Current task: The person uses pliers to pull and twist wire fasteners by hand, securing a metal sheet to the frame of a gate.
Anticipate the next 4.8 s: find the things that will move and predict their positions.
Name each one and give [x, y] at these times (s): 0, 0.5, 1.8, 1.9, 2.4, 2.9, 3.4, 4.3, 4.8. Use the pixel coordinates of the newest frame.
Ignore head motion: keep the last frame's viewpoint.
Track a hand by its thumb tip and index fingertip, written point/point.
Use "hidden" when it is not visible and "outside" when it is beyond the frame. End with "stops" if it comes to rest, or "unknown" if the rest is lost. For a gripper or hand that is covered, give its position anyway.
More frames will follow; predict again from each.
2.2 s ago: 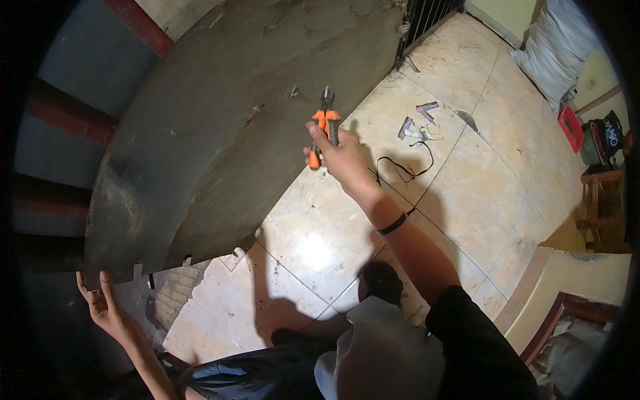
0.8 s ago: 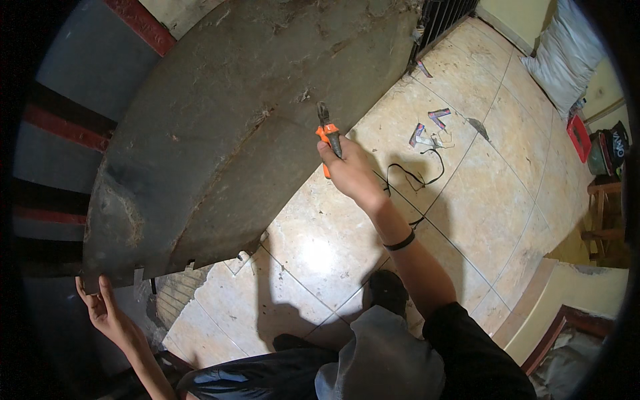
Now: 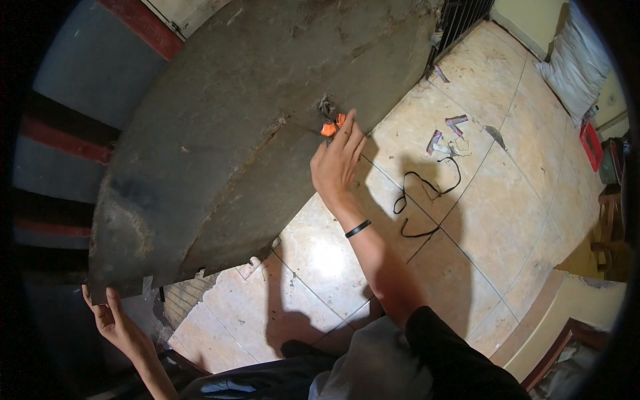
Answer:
orange-handled pliers: [334, 125] [333, 128] [345, 138] [346, 137] [328, 136] [349, 139] [329, 126] [335, 126] [349, 120]
left hand: [106, 290]/[90, 277] [105, 291]/[92, 277] [108, 288]/[97, 275] [108, 286]/[101, 277] [107, 286]/[98, 276] [110, 288]/[102, 278] [107, 290]/[91, 275] [116, 284]/[118, 283] [128, 278]/[125, 276]
right hand: [324, 143]/[354, 113] [322, 138]/[344, 121] [349, 137]/[351, 151] [350, 137]/[350, 151] [322, 148]/[315, 146] [336, 145]/[357, 124] [322, 142]/[341, 126] [323, 135]/[331, 144] [330, 138]/[339, 144]

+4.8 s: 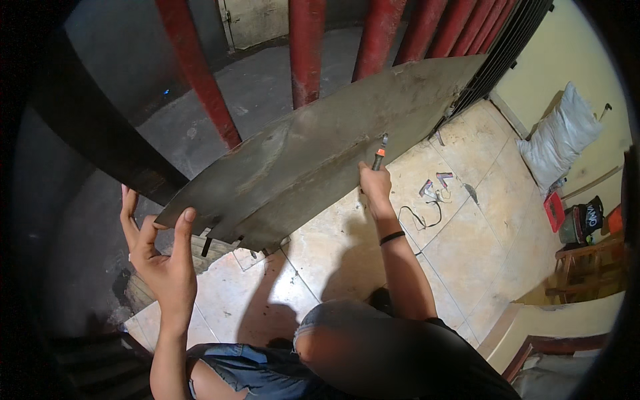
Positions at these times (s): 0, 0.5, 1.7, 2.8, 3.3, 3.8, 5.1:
orange-handled pliers: [380, 154] [381, 152] [391, 159] [375, 174] [373, 160] [372, 160] [375, 154]
left hand: [185, 214]/[178, 212] [192, 212]/[180, 227] [182, 205]/[172, 228] [134, 224]/[110, 204] [127, 225]/[104, 206] [133, 225]/[107, 204] [136, 222]/[120, 204]
right hand: [364, 163]/[366, 170] [368, 158]/[371, 169] [376, 167]/[390, 172] [372, 179]/[362, 179] [366, 171]/[391, 152] [366, 176]/[384, 159] [372, 163]/[384, 148]

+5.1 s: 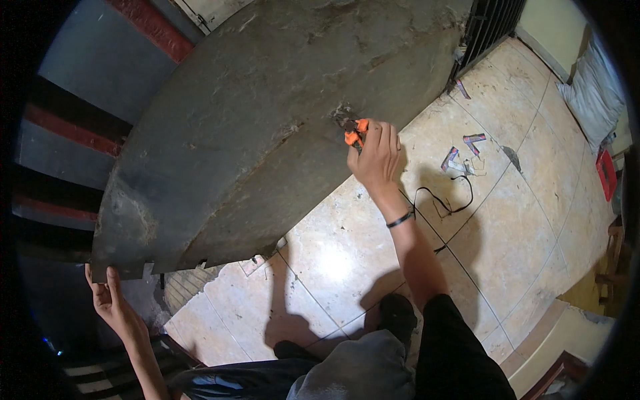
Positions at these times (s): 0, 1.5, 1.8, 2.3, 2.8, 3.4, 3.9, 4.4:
orange-handled pliers: [356, 132] [364, 152] [358, 138] [360, 129] [364, 126] [362, 127] [358, 132] [363, 126]
left hand: [108, 270]/[99, 256] [110, 269]/[109, 267] [109, 269]/[109, 269] [109, 270]/[98, 257] [108, 270]/[94, 257] stops
right hand: [357, 143]/[366, 122] [351, 161]/[365, 157] [346, 155]/[360, 151] [356, 146]/[361, 134] [360, 147]/[363, 136] [360, 145]/[363, 131] [352, 141]/[367, 125] [365, 133]/[374, 122]

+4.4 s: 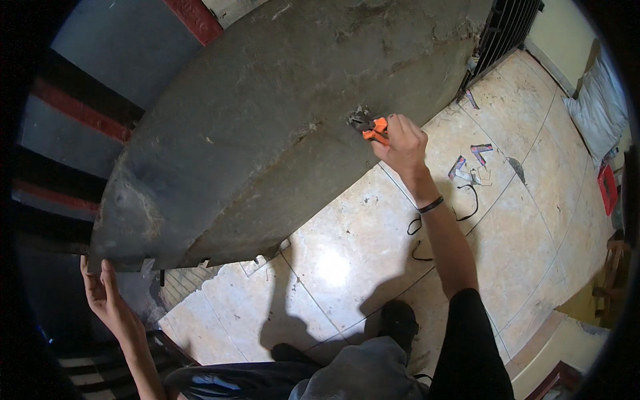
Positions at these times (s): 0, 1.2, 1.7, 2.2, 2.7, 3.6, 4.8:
orange-handled pliers: [375, 130] [368, 199] [388, 182] [375, 136] [372, 134] [372, 132] [406, 275]
left hand: [102, 264]/[89, 250] [113, 262]/[102, 246] [112, 262]/[108, 253] [101, 263]/[94, 252] [102, 265]/[92, 252] [102, 266]/[89, 253] [84, 283]/[54, 286]
right hand: [376, 137]/[387, 127] [359, 206]/[361, 198] [374, 187]/[376, 177] [366, 149]/[373, 136] [369, 148]/[388, 132] [375, 150]/[387, 130] [397, 287]/[392, 286]

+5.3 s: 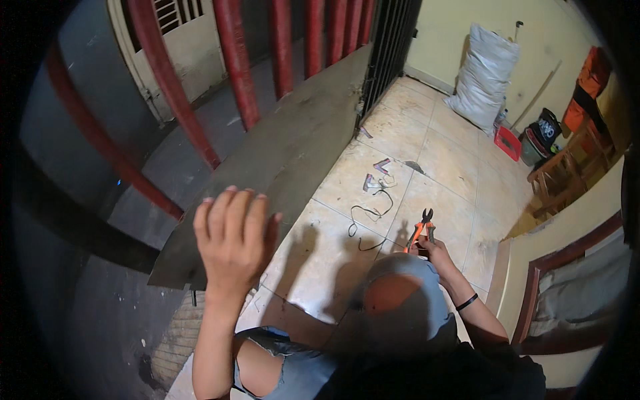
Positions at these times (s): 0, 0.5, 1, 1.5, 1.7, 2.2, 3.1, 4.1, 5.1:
orange-handled pliers: [421, 231] [401, 173] [359, 106] [368, 117] [363, 136] [368, 151] [372, 98] [369, 90] [356, 195]
left hand: [271, 220]/[262, 202] [259, 190]/[259, 169] [255, 169]/[256, 143] [246, 143]/[245, 108] [255, 126]/[248, 102] [255, 113]/[246, 115] [249, 116]/[242, 116] [255, 113]/[248, 115] [271, 115]/[266, 93]
right hand: [423, 239]/[419, 245] [398, 177]/[391, 174] [361, 107]/[353, 113] [372, 119]/[360, 122] [367, 138]/[356, 142] [369, 156]/[360, 160] [362, 102]/[363, 104] [358, 93]/[364, 91] [355, 194]/[349, 199]

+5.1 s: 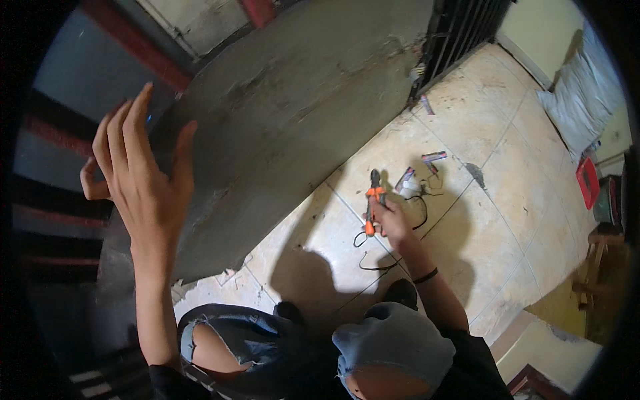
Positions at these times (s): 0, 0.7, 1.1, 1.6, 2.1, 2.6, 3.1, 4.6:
orange-handled pliers: [375, 197] [321, 214] [324, 205] [324, 203] [320, 205] [320, 205] [327, 198] [314, 211]
left hand: [174, 125]/[150, 99] [93, 324]/[81, 333] [91, 297]/[68, 300] [97, 286]/[69, 286] [97, 279]/[66, 282] [96, 273]/[66, 273] stops
right hand: [372, 198]/[365, 199] [321, 212]/[315, 215] [323, 200]/[315, 208] [327, 193]/[313, 203] [317, 197]/[315, 206] [314, 204]/[315, 210] [321, 207]/[326, 210] [317, 201]/[302, 205]

